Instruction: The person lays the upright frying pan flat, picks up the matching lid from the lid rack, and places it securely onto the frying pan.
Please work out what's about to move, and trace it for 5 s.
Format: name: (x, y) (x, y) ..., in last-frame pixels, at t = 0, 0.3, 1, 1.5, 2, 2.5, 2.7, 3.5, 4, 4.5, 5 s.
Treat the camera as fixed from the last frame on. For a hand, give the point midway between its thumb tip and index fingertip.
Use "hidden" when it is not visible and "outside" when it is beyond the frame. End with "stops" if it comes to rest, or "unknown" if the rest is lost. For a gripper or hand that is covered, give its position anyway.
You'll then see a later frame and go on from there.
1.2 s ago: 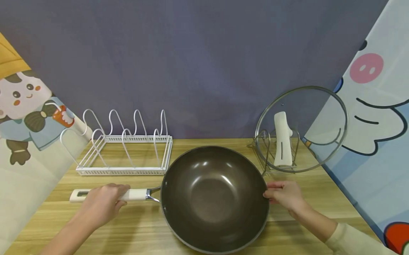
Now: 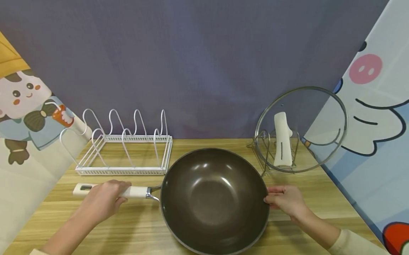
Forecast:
left hand: (128, 196) (129, 196) (130, 190) (130, 191) (128, 191) (130, 186) stops
right hand: (269, 197) (269, 198) (269, 199) (267, 196) (265, 187) (265, 189) (265, 190) (266, 191) stops

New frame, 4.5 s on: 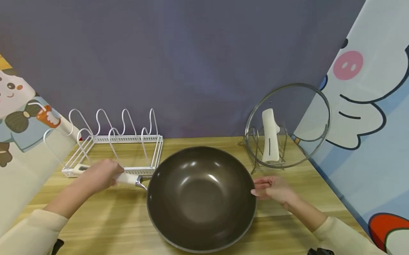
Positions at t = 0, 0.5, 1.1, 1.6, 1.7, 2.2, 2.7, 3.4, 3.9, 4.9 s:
left hand: (117, 184) (118, 183) (121, 182) (120, 178) (120, 178) (123, 176) (127, 175) (133, 172) (140, 168) (159, 157)
right hand: (256, 190) (253, 190) (253, 188) (255, 186) (255, 187) (258, 186) (263, 182) (263, 178) (265, 177) (264, 171)

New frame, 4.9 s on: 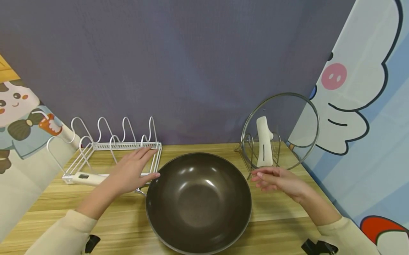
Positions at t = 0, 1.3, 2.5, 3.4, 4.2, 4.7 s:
left hand: (158, 162) (181, 147) (201, 132) unknown
right hand: (257, 175) (260, 166) (267, 161) (272, 155) (276, 149) (273, 148)

